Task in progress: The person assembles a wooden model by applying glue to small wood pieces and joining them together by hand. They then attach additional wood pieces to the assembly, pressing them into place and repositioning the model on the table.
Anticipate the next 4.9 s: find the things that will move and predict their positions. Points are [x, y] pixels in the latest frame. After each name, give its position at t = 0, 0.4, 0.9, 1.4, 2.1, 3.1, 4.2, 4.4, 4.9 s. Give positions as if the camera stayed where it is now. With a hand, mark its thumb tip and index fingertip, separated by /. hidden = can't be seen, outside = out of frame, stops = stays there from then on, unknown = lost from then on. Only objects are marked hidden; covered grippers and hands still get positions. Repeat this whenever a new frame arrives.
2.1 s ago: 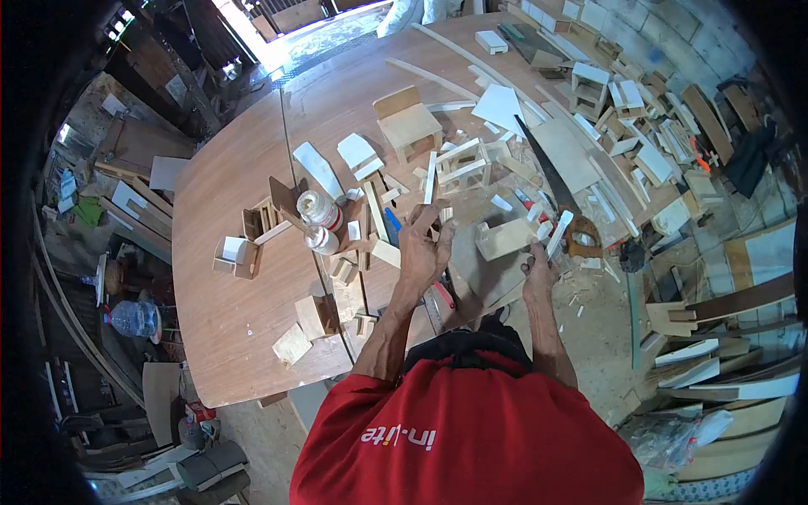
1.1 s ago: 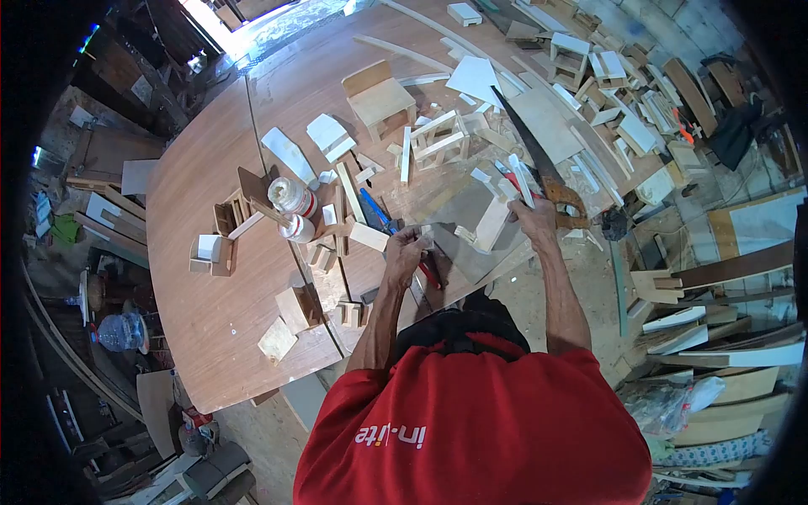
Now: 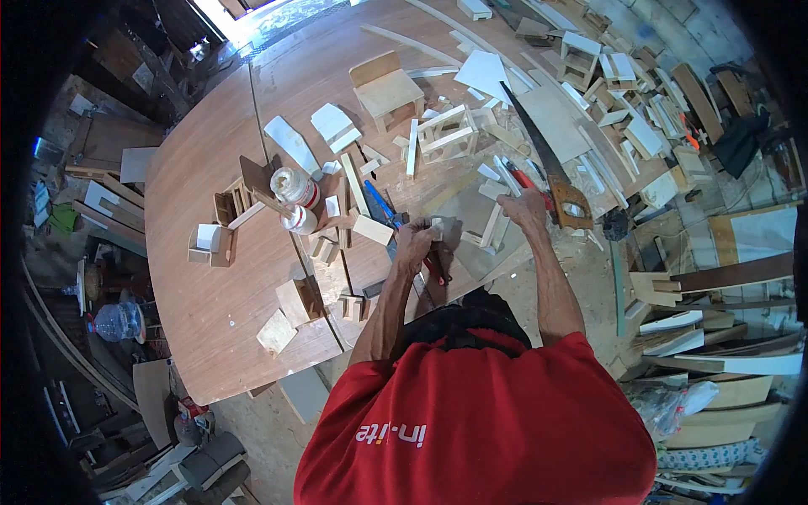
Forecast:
flat wooden glue stick: [508, 178] [508, 179] [501, 197] [482, 219] [485, 217] [462, 220] [465, 208] [459, 204] [341, 174]
small plywood block: [437, 227] [435, 228] [442, 218] [452, 216] [447, 216] [435, 210] [432, 203] [430, 207] [374, 238]
left hand: [438, 230]/[442, 225] [436, 228]/[440, 225] [443, 222]/[446, 214] [451, 223]/[452, 212] [447, 222]/[447, 211] [436, 219]/[434, 208] [430, 212]/[433, 198] [426, 218]/[429, 204] [372, 248]/[374, 239]
right hand: [500, 200]/[513, 205] [499, 200]/[508, 206] [513, 215]/[508, 220] [500, 236]/[492, 223] [496, 236]/[494, 218] [485, 249]/[473, 229] [489, 224]/[483, 211] [482, 220]/[476, 210] [376, 169]/[369, 157]

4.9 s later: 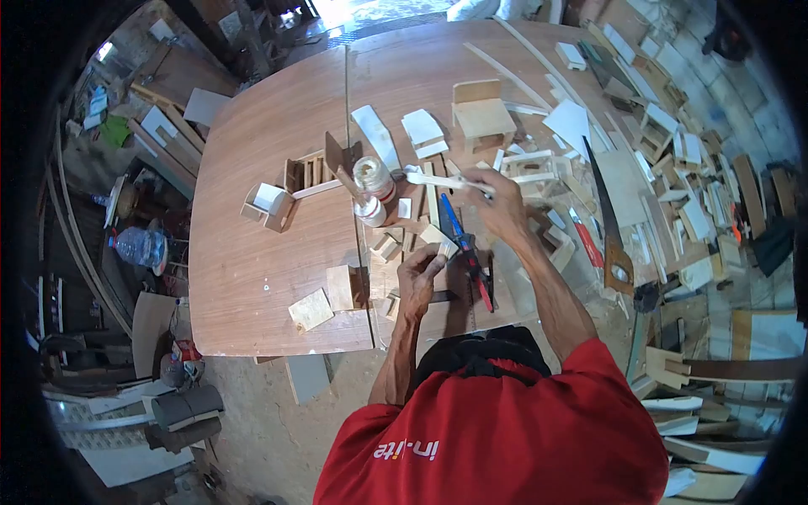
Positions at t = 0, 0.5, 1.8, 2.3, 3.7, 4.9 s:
flat wooden glue stick: [438, 182] [371, 157] [364, 150] [364, 171] [522, 261] [486, 272]
small plywood block: [447, 250] [404, 278] [386, 282] [382, 298] [468, 252] [451, 259]
left hand: [443, 259]/[446, 251] [404, 284]/[404, 278] [388, 287]/[387, 280] [385, 303]/[383, 297] [468, 263]/[468, 250] [450, 270]/[449, 258]
right hand: [472, 188]/[468, 175] [378, 150]/[370, 149] [369, 132]/[369, 129] [362, 163]/[365, 160] [558, 281]/[555, 275] [518, 306]/[514, 294]

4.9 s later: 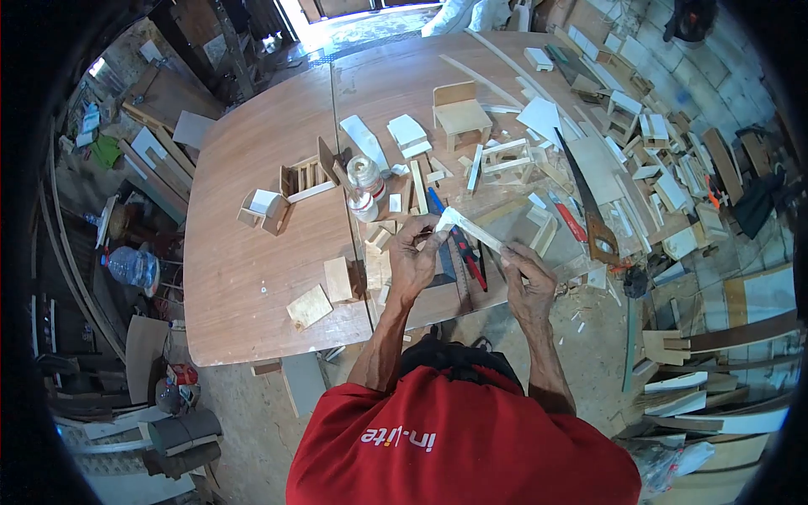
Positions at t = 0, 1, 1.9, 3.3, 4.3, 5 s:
flat wooden glue stick: [477, 232] [463, 256] [469, 247] [466, 245] [481, 238] [458, 244]
small plywood block: [444, 225] [426, 238] [434, 238] [446, 233] [449, 223] [435, 226]
left hand: [445, 235]/[442, 224] [426, 246]/[427, 234] [431, 245]/[434, 236] [443, 242]/[446, 234] [447, 231]/[446, 223] [434, 234]/[432, 225]
right hand: [511, 261]/[506, 248] [480, 280]/[471, 274] [491, 280]/[487, 257] [483, 275]/[479, 256] [500, 269]/[498, 249] [478, 276]/[473, 253]

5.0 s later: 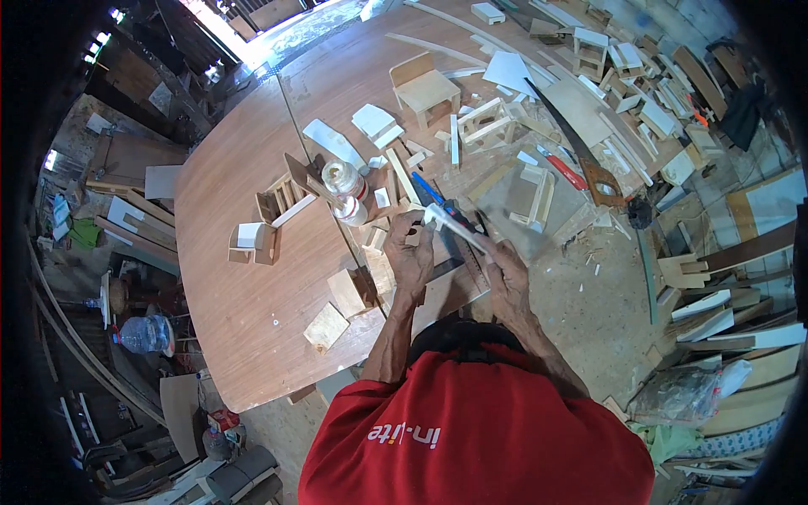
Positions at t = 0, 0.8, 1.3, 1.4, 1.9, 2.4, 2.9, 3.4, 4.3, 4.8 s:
flat wooden glue stick: [460, 230] [372, 179] [351, 198] [355, 196] [347, 174] [333, 168] stops
small plywood block: [431, 217] [368, 248] [343, 270] [342, 272] [349, 269] [349, 276] [354, 276] [426, 238] [507, 229] [514, 226]
left hand: [432, 225]/[427, 217] [369, 257]/[365, 253] [346, 274]/[344, 271] [342, 277]/[341, 273] [351, 276]/[349, 272] [349, 282]/[347, 277] [356, 283]/[352, 278] [427, 248]/[422, 240] [510, 236]/[506, 230] [515, 231]/[512, 224]
right hand: [489, 260]/[479, 237] [399, 180]/[397, 175] [362, 187]/[362, 187] [364, 184]/[365, 182] [354, 158]/[355, 155] [327, 156]/[324, 148] [347, 168]/[325, 148] [481, 206]/[490, 212] [533, 199]/[536, 209] [543, 202]/[537, 204]

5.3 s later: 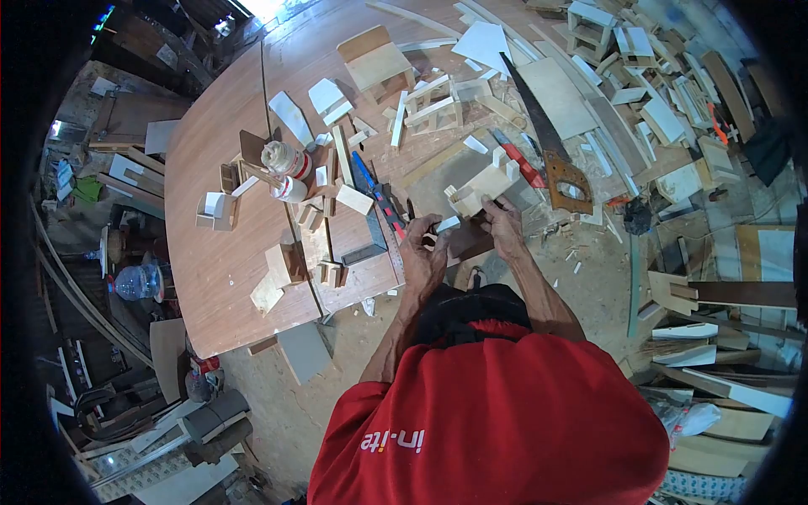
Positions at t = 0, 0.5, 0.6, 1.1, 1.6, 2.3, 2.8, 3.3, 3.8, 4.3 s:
small plywood block: [447, 225] [451, 222] [451, 220] [456, 224] [462, 215] [461, 211] stops
left hand: [446, 233]/[439, 220] [452, 223]/[442, 212] [454, 223]/[442, 211] [458, 232]/[453, 218] [464, 224]/[458, 210] [467, 223]/[459, 204] [465, 223]/[439, 199] [463, 223]/[440, 199] [465, 223]/[432, 193] [463, 223]/[433, 192]

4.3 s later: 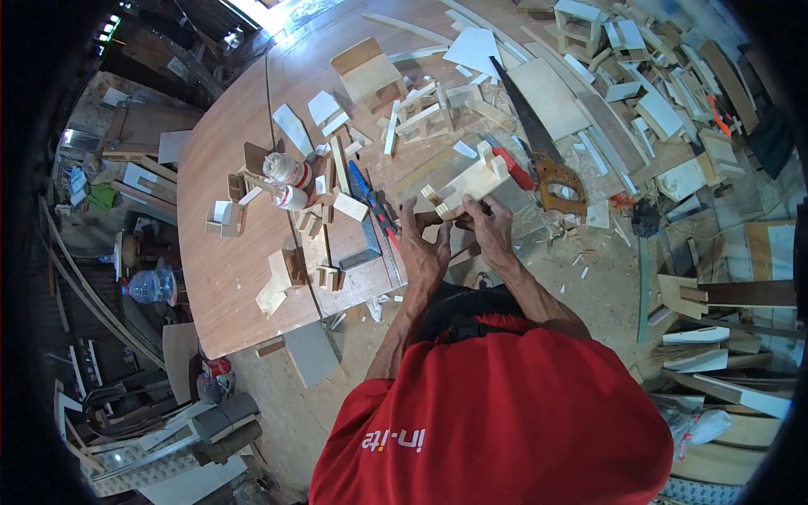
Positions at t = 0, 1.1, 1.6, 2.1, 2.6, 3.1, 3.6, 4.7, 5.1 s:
small plywood block: [443, 211] [466, 205] [460, 204] [504, 226] [517, 215] [505, 223] [512, 222] [501, 217] [506, 209]
wooden model with short legs: [470, 183] [483, 180] [484, 177] [484, 189] [485, 185] [485, 182] [497, 178] [500, 178] [503, 171]
left hand: [446, 226]/[414, 197] [461, 229]/[448, 211] [442, 226]/[422, 198] [452, 198]/[456, 200] [458, 201]/[455, 190] [444, 182]/[441, 164] [479, 163]/[470, 111] [497, 140]/[499, 121] [501, 134]/[502, 116]
right hand: [469, 196]/[462, 202] [487, 190]/[478, 186] [485, 190]/[478, 191] [497, 197]/[484, 189] [502, 192]/[493, 188] [497, 191]/[484, 178] [509, 187]/[499, 174] [504, 184]/[502, 182] [508, 177]/[505, 175]

